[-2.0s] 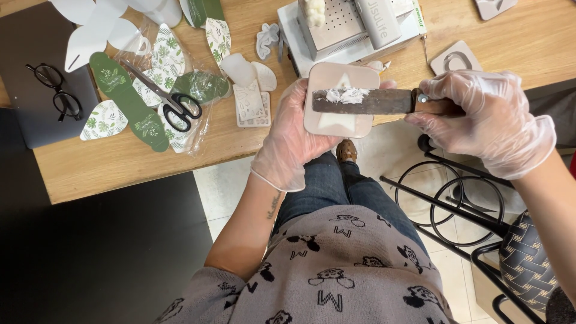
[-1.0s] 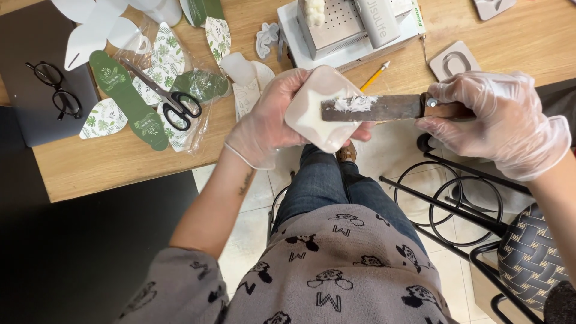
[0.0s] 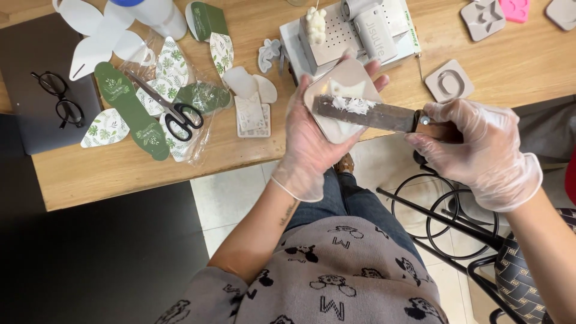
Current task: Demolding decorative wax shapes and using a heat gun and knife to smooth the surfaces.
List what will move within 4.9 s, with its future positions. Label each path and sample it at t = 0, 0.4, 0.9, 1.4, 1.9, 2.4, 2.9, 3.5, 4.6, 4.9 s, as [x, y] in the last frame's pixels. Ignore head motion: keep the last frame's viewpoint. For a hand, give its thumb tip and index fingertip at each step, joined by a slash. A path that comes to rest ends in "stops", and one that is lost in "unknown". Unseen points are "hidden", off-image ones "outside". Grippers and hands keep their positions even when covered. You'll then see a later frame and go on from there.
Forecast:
square silicone mold with white wax star: [344, 101] [348, 96] [349, 92] [352, 86] [333, 94] [299, 126] [314, 115] [323, 130] stops
wooden-handled knife: [392, 118] [395, 116] [394, 113] [391, 114] [405, 99] [454, 87] [464, 74] [463, 59] [394, 77] [410, 84]
ribbed clear drinking glass: hidden hidden hidden hidden outside outside outside outside [360, 51] [358, 71]
left hand: [305, 76]/[350, 53] [313, 80]/[351, 41] [324, 77]/[342, 40] [326, 82]/[345, 37] [312, 77]/[330, 49] [267, 105]/[295, 104] [299, 103]/[302, 92] [312, 1]/outside [380, 91]/[348, 12] [378, 101]/[353, 25]
right hand: [415, 134]/[433, 119] [414, 135]/[431, 118] [410, 131]/[431, 116] [406, 133]/[432, 126] [421, 121]/[446, 111] [464, 111]/[493, 103] [472, 101]/[505, 87] [476, 82]/[507, 68] [419, 109]/[434, 90] [439, 100]/[426, 120]

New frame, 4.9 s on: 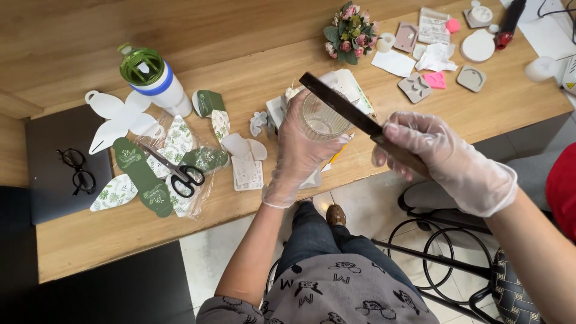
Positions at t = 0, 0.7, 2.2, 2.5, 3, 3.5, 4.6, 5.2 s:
square silicone mold with white wax star: [311, 179] [311, 179] [311, 179] [311, 179] [311, 179] [311, 179] [309, 171] [326, 158]
wooden-handled knife: [364, 124] [382, 153] [380, 141] [361, 154] [415, 119] [433, 153] [341, 168] [386, 131]
ribbed clear drinking glass: [324, 115] [320, 123] [313, 125] [314, 120] [267, 65] [259, 53] [276, 47] [276, 47]
left hand: [346, 140]/[319, 91] [338, 149]/[317, 98] [333, 152]/[310, 108] [332, 151]/[310, 107] [281, 94]/[255, 64] [264, 75]/[241, 57] [294, 160]/[291, 166] [292, 139]/[317, 131]
right hand: [386, 132]/[382, 148] [394, 144]/[397, 174] [402, 145]/[388, 165] [380, 148]/[370, 171] [432, 120]/[408, 140] [440, 158]/[423, 165] [323, 186]/[326, 179] [362, 158]/[369, 150]

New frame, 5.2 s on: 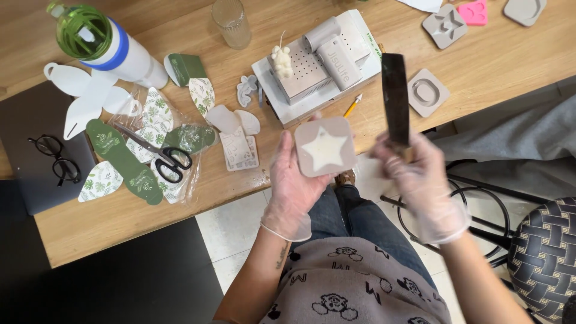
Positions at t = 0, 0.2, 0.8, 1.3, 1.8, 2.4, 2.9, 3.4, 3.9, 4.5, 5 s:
square silicone mold with white wax star: [325, 147] [344, 151] [348, 147] [341, 137] [349, 138] [351, 141] [348, 140] [342, 134] [341, 124] [344, 130] [345, 131]
wooden-handled knife: [398, 117] [401, 93] [419, 85] [423, 114] [416, 114] [418, 116] [414, 116] [427, 109] [396, 169] [404, 167] [398, 169]
left hand: [285, 127]/[314, 114] [301, 123]/[335, 113] [304, 120]/[343, 111] [298, 120]/[331, 99] [308, 125]/[337, 98] [325, 134]/[345, 97] [306, 129]/[336, 102] [290, 122]/[324, 94] [291, 107]/[323, 85] [303, 106]/[335, 88] [303, 106]/[348, 86]
right hand: [367, 150]/[376, 140] [366, 146]/[382, 111] [393, 107]/[394, 99] [390, 154]/[391, 140] [378, 164]/[385, 146] [383, 159]/[382, 151] [385, 156]/[383, 147] [413, 135]/[394, 138] [408, 180]/[421, 158] [416, 182]/[428, 158] [407, 183]/[423, 164]

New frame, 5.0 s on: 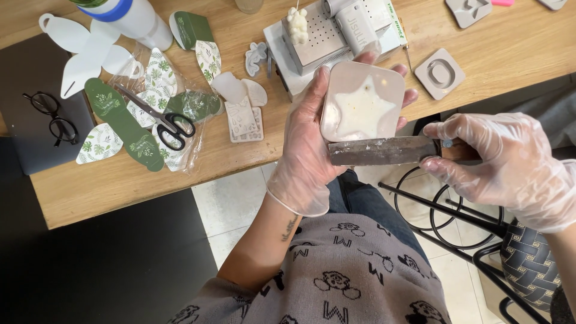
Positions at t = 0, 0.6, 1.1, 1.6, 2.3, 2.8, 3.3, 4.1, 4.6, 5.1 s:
square silicone mold with white wax star: [363, 103] [366, 104] [365, 103] [366, 106] [365, 108] [365, 107] [368, 122] [362, 107] stops
wooden-handled knife: [412, 149] [410, 150] [406, 146] [402, 146] [400, 144] [399, 141] [402, 130] [399, 144] [397, 140] [396, 137]
left hand: [320, 72]/[372, 53] [324, 71]/[375, 51] [326, 73]/[376, 49] [333, 78]/[380, 60] [336, 78]/[383, 65] [335, 80]/[382, 66] [339, 88]/[385, 76] [326, 82]/[371, 57] stops
right hand: [421, 165]/[440, 146] [418, 163]/[442, 150] [416, 157]/[433, 139] [412, 159]/[430, 139] [410, 156]/[427, 136] [411, 153]/[427, 134] [417, 145]/[433, 125] [410, 158]/[425, 137] [407, 155]/[423, 134] [406, 152]/[422, 130]

